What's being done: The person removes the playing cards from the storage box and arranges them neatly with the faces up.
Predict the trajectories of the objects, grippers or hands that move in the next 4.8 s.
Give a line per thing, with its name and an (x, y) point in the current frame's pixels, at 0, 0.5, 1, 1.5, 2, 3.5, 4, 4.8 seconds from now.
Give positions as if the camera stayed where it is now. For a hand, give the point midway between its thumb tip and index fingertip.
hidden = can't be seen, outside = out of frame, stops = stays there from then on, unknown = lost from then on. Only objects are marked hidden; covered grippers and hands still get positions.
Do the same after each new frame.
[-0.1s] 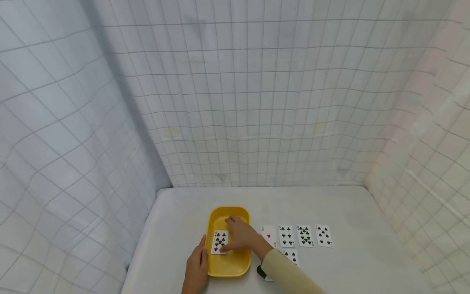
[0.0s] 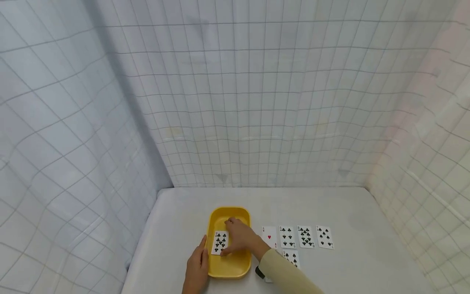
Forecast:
ten of clubs playing card: (220, 243) (219, 242) (220, 240) (234, 227) (279, 231) (312, 262) stops
right hand: (215, 237) (216, 243) (216, 240) (231, 227) (275, 231) (309, 259) (294, 238) (219, 233)

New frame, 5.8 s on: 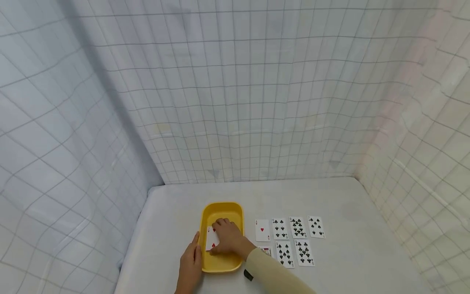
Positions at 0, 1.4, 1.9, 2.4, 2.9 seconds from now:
two of hearts playing card: (211, 238) (311, 232) (325, 251) stops
right hand: (203, 238) (299, 232) (313, 251) (311, 251) (308, 244)

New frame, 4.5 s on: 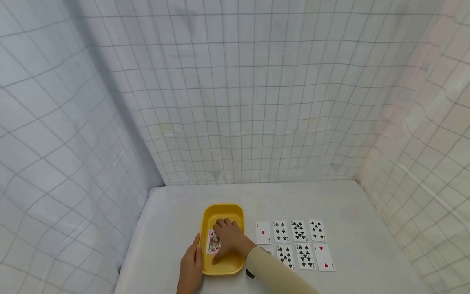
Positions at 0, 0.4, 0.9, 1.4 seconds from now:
jack of hearts playing card: (214, 242) (213, 242) (218, 232) (269, 221)
right hand: (205, 243) (205, 243) (210, 232) (262, 221)

